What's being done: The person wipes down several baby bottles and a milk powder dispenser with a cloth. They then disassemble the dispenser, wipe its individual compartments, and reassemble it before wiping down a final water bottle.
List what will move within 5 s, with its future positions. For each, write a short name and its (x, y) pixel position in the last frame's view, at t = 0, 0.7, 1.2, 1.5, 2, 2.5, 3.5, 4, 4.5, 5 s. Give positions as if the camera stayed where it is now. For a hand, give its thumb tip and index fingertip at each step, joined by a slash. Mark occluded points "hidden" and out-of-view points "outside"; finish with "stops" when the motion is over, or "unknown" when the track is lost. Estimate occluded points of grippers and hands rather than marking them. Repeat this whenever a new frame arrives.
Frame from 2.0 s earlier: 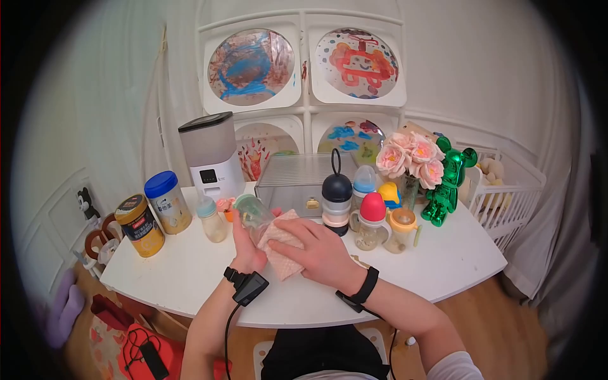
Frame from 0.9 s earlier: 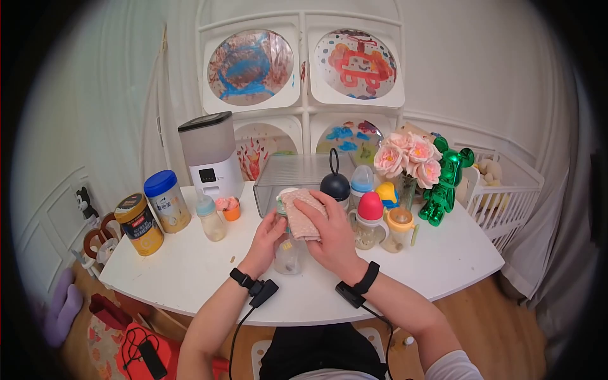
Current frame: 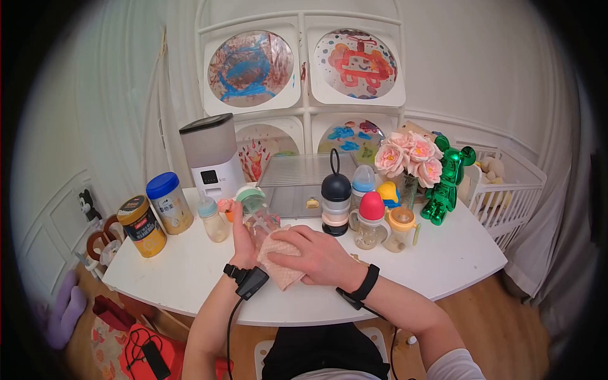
clear water bottle with green and white lid: (259, 218) (256, 217) (279, 229) (287, 242) (267, 215) (255, 217) (269, 221) (284, 245) (287, 246) (276, 238)
pink cloth: (281, 258) (301, 239) (316, 204) (308, 212) (290, 244) (271, 242) (295, 235) hidden hidden hidden
left hand: (236, 204)/(262, 207) (228, 202)/(257, 198) (261, 210)/(281, 206) (282, 220)/(288, 207) (245, 205)/(270, 207) (231, 203)/(270, 205) (264, 213)/(259, 194) (266, 222)/(291, 211) (265, 208)/(287, 208) (251, 206)/(278, 207)
right hand: (299, 269)/(273, 259) (310, 251)/(298, 239) (319, 224)/(316, 195) (313, 231)/(303, 199) (298, 260)/(278, 238) (296, 254)/(269, 246) (299, 246)/(302, 224) (297, 237)/(299, 199) (296, 235)/(301, 210) (295, 248)/(298, 245)

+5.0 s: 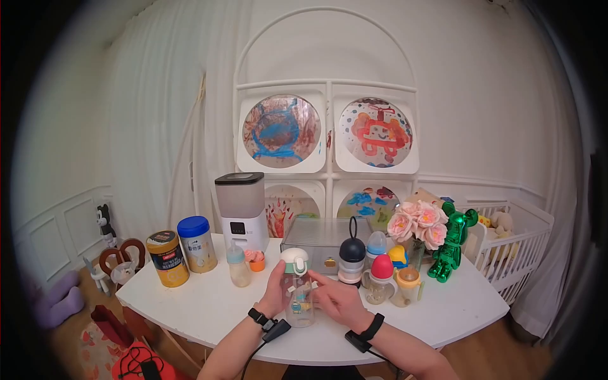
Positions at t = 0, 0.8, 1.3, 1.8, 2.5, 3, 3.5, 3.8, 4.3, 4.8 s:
clear water bottle with green and white lid: (298, 288) (305, 297) (306, 294) (308, 296) (309, 298) (306, 298) (306, 297) (289, 276) (288, 273) (300, 270)
pink cloth: hidden (330, 296) (330, 296) (330, 296) (330, 296) (330, 296) (330, 296) (320, 294) (328, 319) (324, 323)
left hand: (279, 259)/(301, 262) (296, 274)/(309, 255) (311, 295)/(309, 258) (315, 301)/(309, 259) (314, 295)/(310, 255) (313, 287)/(314, 260) (310, 282)/(310, 257) (274, 255)/(284, 249) (282, 257)/(275, 245) (300, 261)/(287, 246)
right hand: (314, 298)/(317, 295) (310, 294)/(322, 252) (310, 300)/(328, 246) (325, 293)/(327, 249) (315, 300)/(323, 250) (313, 308)/(315, 266) (311, 301)/(313, 264) (317, 298)/(316, 288) (310, 318)/(319, 316) (325, 343)/(312, 321)

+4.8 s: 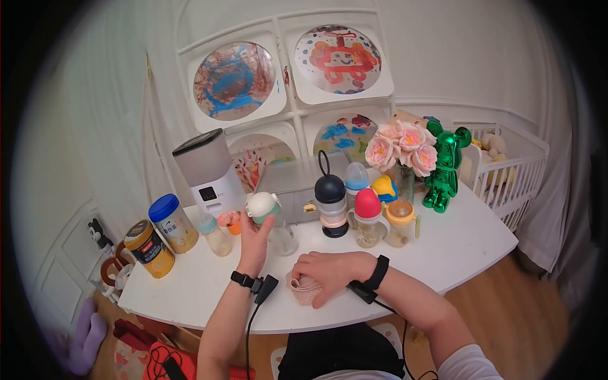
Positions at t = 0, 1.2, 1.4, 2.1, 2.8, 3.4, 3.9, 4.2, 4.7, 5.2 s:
clear water bottle with green and white lid: (274, 225) (301, 206) stops
pink cloth: (305, 287) (308, 286) (303, 286) (301, 280) (304, 267) (303, 274) (311, 275) stops
baby bottle with light blue collar: (215, 235) (215, 235) (215, 235) (207, 228) (259, 213) (260, 228) (261, 229) (267, 232) stops
left hand: (270, 215)/(256, 201) (298, 229)/(285, 215) (253, 217)/(232, 202) (212, 222)/(212, 221) (234, 204)/(262, 201) (240, 217)/(266, 214) (238, 217)/(270, 214) (240, 219)/(277, 214) stops
right hand: (318, 304)/(299, 280) (315, 302)/(298, 281) (313, 299)/(299, 280) (313, 287)/(294, 275) (315, 279)/(304, 264) (288, 250)/(302, 249) (287, 262)/(287, 238) (289, 266)/(284, 233) (286, 263)/(282, 224) (294, 264)/(282, 223)

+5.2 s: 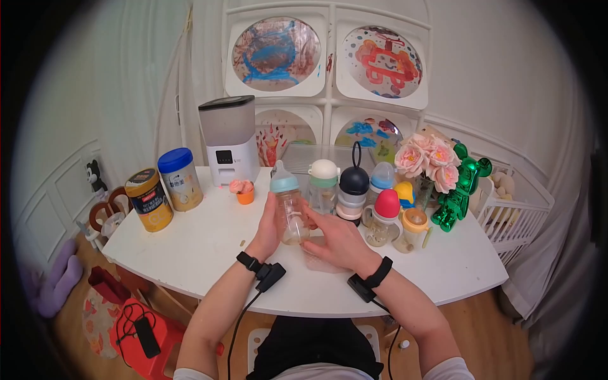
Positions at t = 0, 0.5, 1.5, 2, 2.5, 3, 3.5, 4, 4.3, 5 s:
pink cloth: (323, 260) (323, 260) (323, 260) (323, 260) (323, 260) (323, 260) (312, 244) (309, 255) (312, 240) (298, 210)
baby bottle with light blue collar: (289, 206) (290, 199) (294, 210) (284, 206) (284, 214) (278, 207) (278, 209) (277, 208) (282, 209) (296, 230)
left hand: (267, 190)/(300, 194) (273, 193)/(287, 184) (275, 199)/(298, 192) (258, 187)/(286, 190) (261, 189)/(289, 191) (253, 183)/(282, 188) (257, 184)/(283, 188) (255, 184)/(282, 188) (260, 184)/(286, 189) (273, 191)/(304, 186)
right hand: (307, 246)/(305, 202) (310, 237)/(305, 199) (309, 247)/(281, 228) (299, 245)/(293, 207) (298, 247)/(302, 205) (302, 251)/(311, 229) (318, 255)/(315, 236) (316, 262)/(305, 242) (323, 250)/(316, 233) (314, 234)/(292, 205)

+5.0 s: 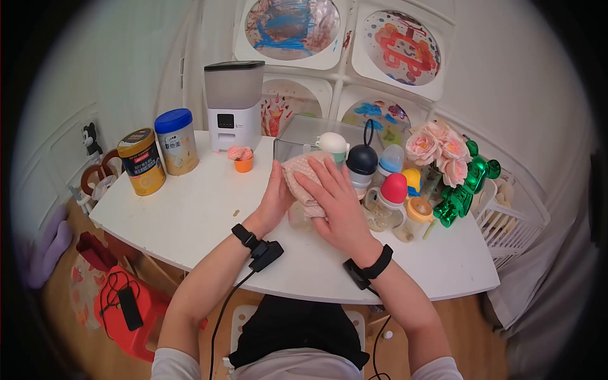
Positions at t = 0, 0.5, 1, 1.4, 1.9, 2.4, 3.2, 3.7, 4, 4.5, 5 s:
pink cloth: (305, 181) (298, 188) (288, 201) (286, 204) (285, 192) (297, 212) (310, 175) (304, 179) (299, 188) (295, 203) (286, 199)
baby bottle with light blue collar: (299, 204) (289, 205) (277, 171) (270, 171) (269, 170) (261, 167) (296, 200) (291, 200) (285, 178) (275, 178) (263, 171)
left hand: (277, 159)/(310, 158) (281, 165)/(304, 166) (259, 156)/(280, 155) (245, 157)/(276, 157) (255, 156)/(289, 160) (237, 148)/(260, 149) (289, 167)/(306, 158) (285, 162)/(296, 157) (274, 155)/(290, 157) (258, 151)/(276, 156) (241, 149)/(265, 157)
right hand: (316, 211)/(298, 176) (318, 214)/(289, 186) (313, 223)/(279, 202) (312, 225)/(277, 208) (310, 217)/(275, 202) (318, 228)/(295, 207) (324, 204)/(311, 162) (318, 209)/(303, 167) (316, 214)/(294, 178) (312, 225)/(286, 197) (312, 221)/(276, 204)

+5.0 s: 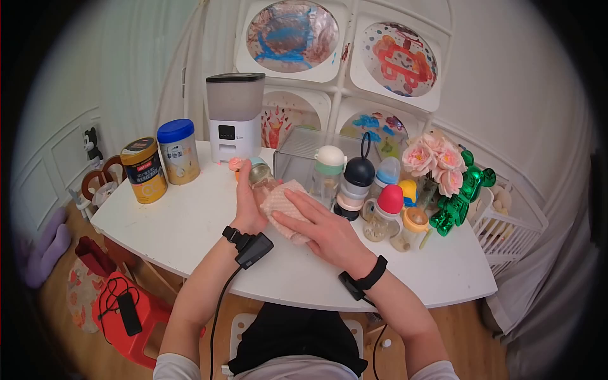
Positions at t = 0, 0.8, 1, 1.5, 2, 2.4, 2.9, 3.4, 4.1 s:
pink cloth: (286, 210) (318, 184) (311, 191) (298, 204) (292, 210) (289, 205) (303, 213) (346, 179) (314, 189)
baby bottle with light blue collar: (263, 182) (296, 198) (294, 196) (278, 182) (269, 180) (269, 183) (263, 182) (302, 193) (299, 209)
left hand: (242, 161)/(266, 169) (280, 171)/(300, 170) (287, 176)/(293, 169) (273, 169)/(277, 165) (253, 165)/(272, 167) (251, 172)/(277, 170) (240, 161)/(269, 161) (289, 176)/(305, 166) (295, 181)/(303, 172)
right hand: (310, 231)/(276, 215) (334, 205)/(334, 167) (320, 213)/(311, 174) (317, 226)/(291, 198) (311, 232)/(282, 208) (312, 226)/(280, 211) (323, 229)/(300, 209) (347, 203)/(350, 168) (324, 214)/(312, 177)

